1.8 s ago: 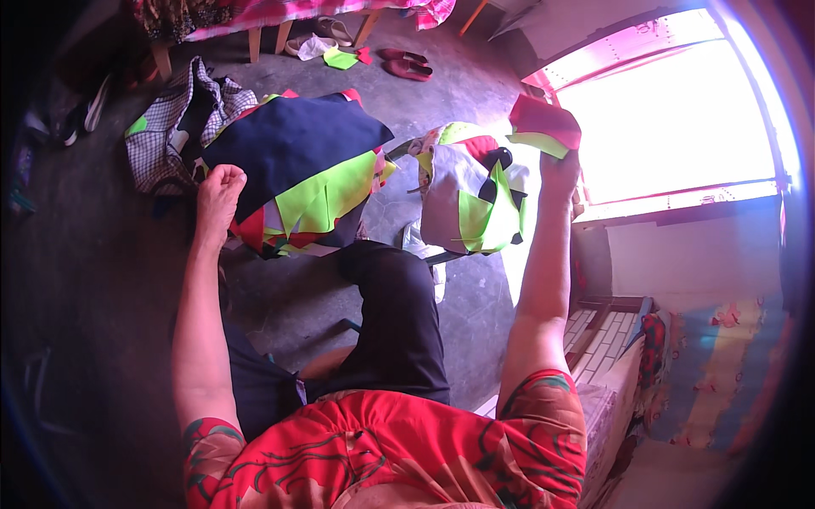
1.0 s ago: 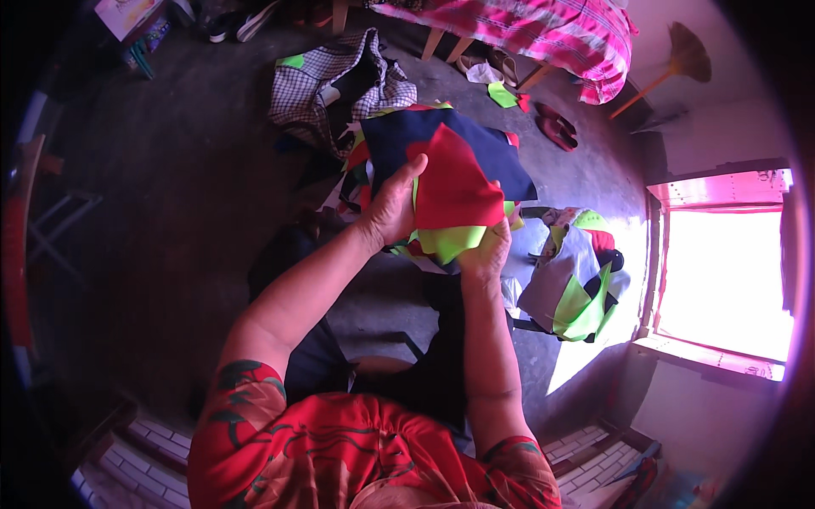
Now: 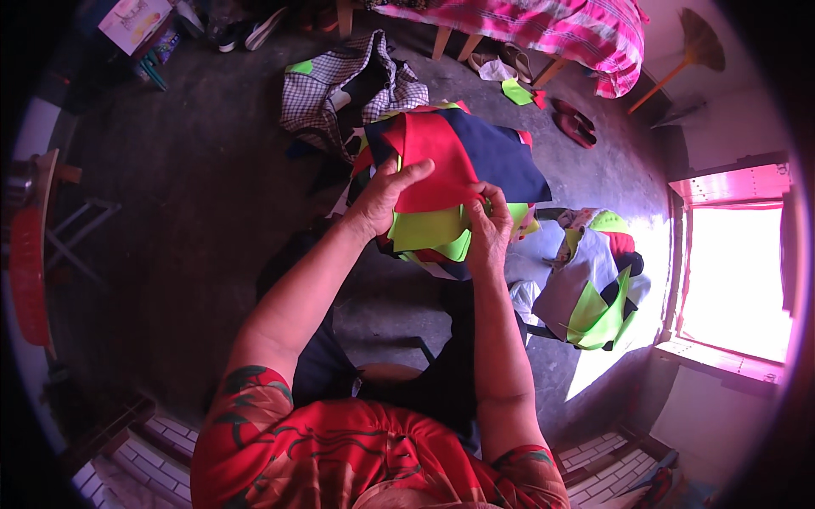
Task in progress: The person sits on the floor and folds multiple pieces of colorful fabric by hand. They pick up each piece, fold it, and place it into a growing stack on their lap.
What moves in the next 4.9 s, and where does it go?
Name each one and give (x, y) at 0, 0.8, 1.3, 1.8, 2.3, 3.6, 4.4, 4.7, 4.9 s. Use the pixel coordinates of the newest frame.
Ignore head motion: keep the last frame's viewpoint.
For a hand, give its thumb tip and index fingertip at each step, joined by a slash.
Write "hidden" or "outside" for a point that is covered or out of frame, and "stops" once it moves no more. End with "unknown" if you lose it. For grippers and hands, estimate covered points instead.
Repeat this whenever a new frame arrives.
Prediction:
red fabric piece: (434, 160) (449, 164) (463, 177) (456, 176) (471, 179) (467, 181) (451, 197) (451, 197) (477, 195)
lime green fabric piece: (427, 228) (419, 210) (407, 197) (346, 149) (346, 150) (351, 151) (356, 157) (367, 159) (383, 165)
lime green fabric piece: hidden hidden (391, 189) (332, 147) (331, 148) (338, 152) (343, 157) (351, 159) (359, 164)
left hand: (431, 165)/(429, 147) (423, 191)/(421, 150) (404, 185)/(407, 154) (342, 137)/(332, 111) (341, 136)/(334, 113) (347, 139)/(337, 112) (354, 142)/(343, 113) (367, 145)/(363, 127) (384, 152)/(385, 130)
right hand: (470, 195)/(472, 190) (505, 190)/(494, 190) (515, 198)/(510, 192) (492, 195)/(507, 182) (510, 197)/(534, 174) (441, 212)/(445, 212) (430, 234)/(433, 235) (429, 235)/(434, 237) (432, 211)/(434, 218)

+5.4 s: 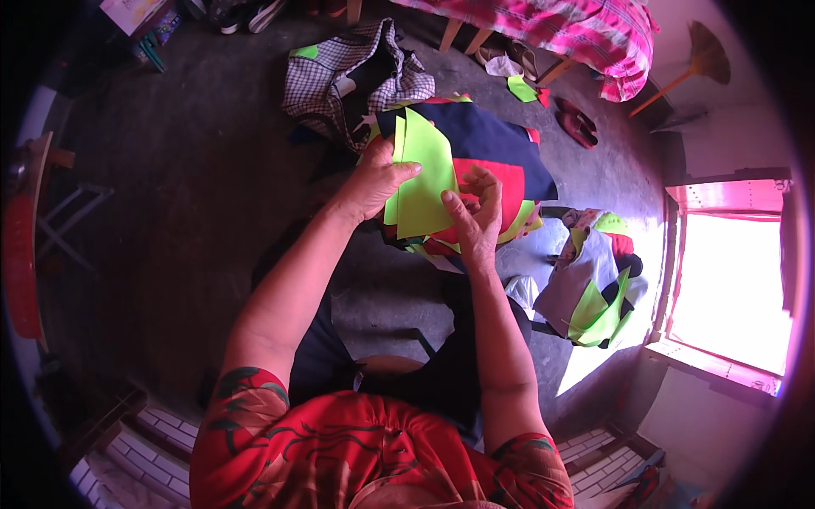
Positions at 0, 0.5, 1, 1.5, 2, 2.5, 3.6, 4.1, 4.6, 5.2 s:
lime green fabric piece: (425, 174) (442, 166) (451, 175) (453, 174) (443, 184) (496, 184) (448, 127) (431, 130) (414, 133) (414, 133)
lime green fabric piece: (401, 172) (422, 173) (434, 182) (434, 187) (432, 191) (394, 148) (374, 132) (426, 147) (447, 168) (475, 143)
left hand: (422, 168)/(432, 132) (432, 164)/(447, 152) (437, 165)/(454, 169) (437, 165)/(456, 170) (439, 170)/(455, 169) (366, 118)/(383, 110) (335, 105)/(356, 95) (391, 111)/(427, 102) (416, 139)/(433, 129) (417, 143)/(413, 138)
right hand: (446, 194)/(472, 171) (415, 207)/(454, 171) (427, 200)/(454, 174) (439, 197)/(452, 182) (454, 192)/(455, 187) (536, 180)/(514, 164) (406, 146)/(413, 120) (477, 178)/(412, 181) (474, 173)/(487, 141) (507, 150)/(533, 125)

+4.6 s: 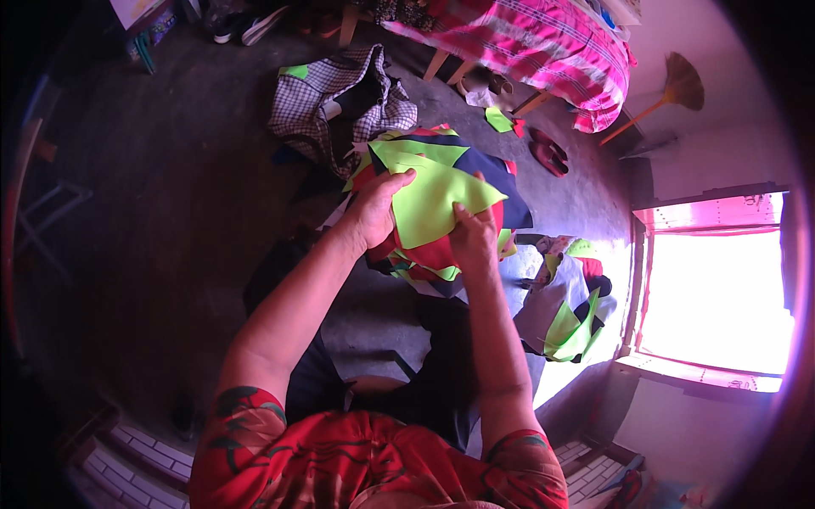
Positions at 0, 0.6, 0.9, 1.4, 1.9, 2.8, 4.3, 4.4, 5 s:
lime green fabric piece: (434, 199) (457, 173) stops
left hand: (411, 172)/(426, 162) (411, 175)/(404, 169) (413, 183)/(409, 176) (430, 199)/(427, 199) (441, 214)/(443, 193) (431, 235)/(446, 205) (432, 234)/(446, 209) (433, 232)/(446, 208) (434, 241)/(444, 215)
right hand: (460, 204)/(472, 175) (487, 182)/(513, 158) (451, 223)/(465, 193) (345, 280)/(347, 247) (384, 269)/(395, 234) (569, 303)/(604, 302) (554, 305)/(565, 296) (557, 306)/(567, 293) (564, 309)/(571, 308)

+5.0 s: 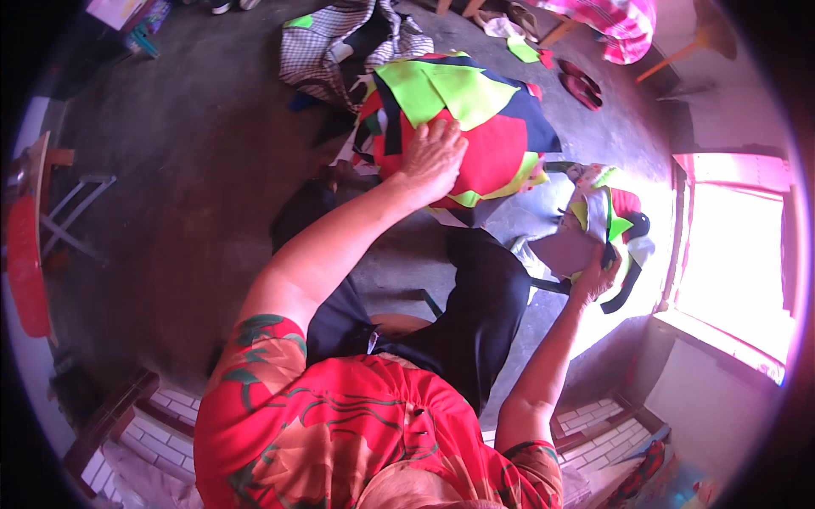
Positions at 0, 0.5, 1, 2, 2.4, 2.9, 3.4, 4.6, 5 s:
bunch of grey, green and dark fabric scraps: (585, 239) (629, 291) (565, 188) (447, 127) (455, 131) (436, 135) (445, 126) (429, 111) (422, 110)
small pale grey fabric piece: (641, 249) (641, 249) (641, 249) (641, 249) (641, 249) (644, 252) (710, 249) (400, 140) (404, 139)
navy fabric piece: (624, 285) (624, 285) (624, 285) (624, 285) (626, 273) (628, 261) (648, 222) (447, 108) (442, 103)
navy fabric piece: (637, 225) (637, 225) (637, 225) (637, 225) (637, 225) (633, 226) (698, 212) (394, 85) (404, 82)
left hand: (449, 165)/(457, 137) (464, 164)/(468, 148) (481, 180)/(492, 171) (456, 130)/(461, 127) (459, 130)/(465, 123) (444, 133)/(437, 124) (460, 140)/(453, 133) (436, 104)/(430, 64) (435, 104)/(438, 68)
right hand: (598, 244)/(607, 244) (643, 313)/(646, 301) (596, 213)/(587, 187) (463, 168)/(490, 138) (631, 247)/(667, 252) (642, 256)/(649, 264) (689, 244)/(687, 236) (457, 142)/(477, 118) (426, 146)/(445, 127)

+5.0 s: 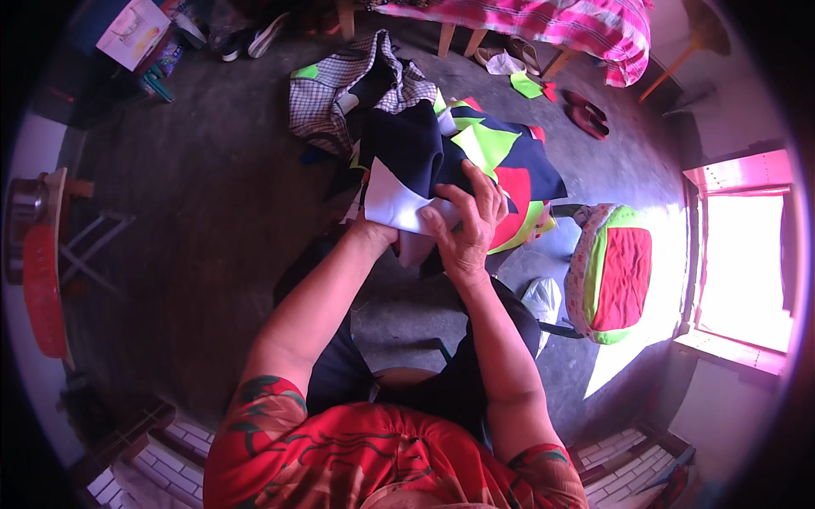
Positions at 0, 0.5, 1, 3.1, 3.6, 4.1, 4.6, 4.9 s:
bunch of grey, green and dark fabric scraps: (418, 174) (393, 180) (353, 158) (400, 175) (407, 179) (406, 175) (409, 185) (417, 187)
small pale grey fabric piece: (402, 204) (471, 189) (470, 172) hidden hidden hidden hidden hidden
navy fabric piece: (439, 163) (415, 146) (360, 115) (450, 176) (458, 179) (470, 183) (475, 182) (477, 184)
navy fabric piece: (401, 143) (359, 138) (296, 127) hidden hidden hidden hidden hidden
left hand: (433, 164)/(433, 126) (387, 132)/(380, 112) (319, 113)/(304, 96) (432, 179)/(429, 165) (437, 180)/(439, 167) (441, 190)/(438, 171) (429, 176)/(425, 155) (452, 193)/(442, 162)
right hand: (423, 212)/(441, 191) (505, 185)/(506, 185) (498, 180)/(498, 181) (473, 198)/(479, 170) (485, 192)/(484, 172) (485, 195)/(467, 177) (521, 186)/(492, 163) (519, 186)/(493, 164)

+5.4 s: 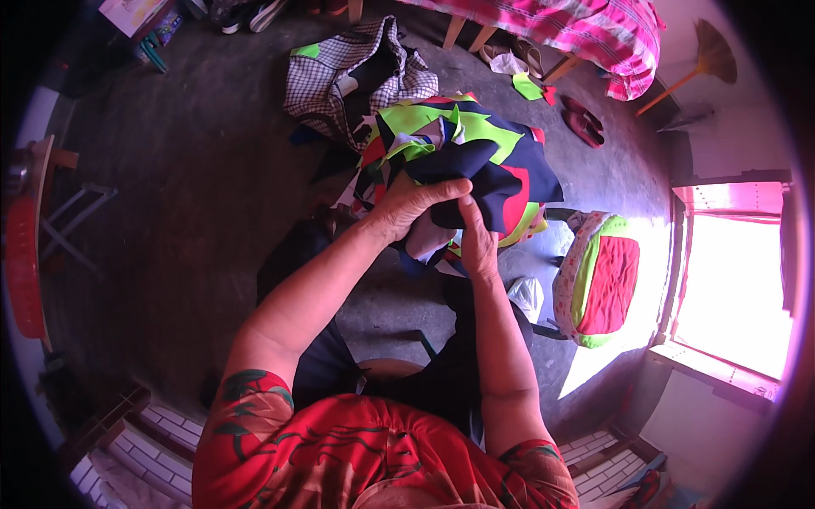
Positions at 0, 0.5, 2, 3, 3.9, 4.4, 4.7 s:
bunch of grey, green and dark fabric scraps: (427, 185) (425, 188) (375, 131) (366, 130) (441, 197) stops
navy fabric piece: (479, 191) (488, 181) (589, 223) (456, 207) (528, 222) stops
navy fabric piece: (448, 162) (418, 144) (334, 79) (325, 81) (449, 158) stops
left hand: (463, 185)/(460, 165) (410, 144)/(425, 144) (300, 94)/(340, 79) (291, 96)/(330, 82) (435, 146)/(453, 143) (467, 214)/(468, 173) (469, 201)/(467, 161)
right hand: (468, 196)/(465, 179) (526, 191)/(500, 167) (580, 210)/(585, 210) (463, 197)/(468, 191) (461, 204)/(500, 168) (479, 191)/(491, 175) (485, 189)/(486, 176)

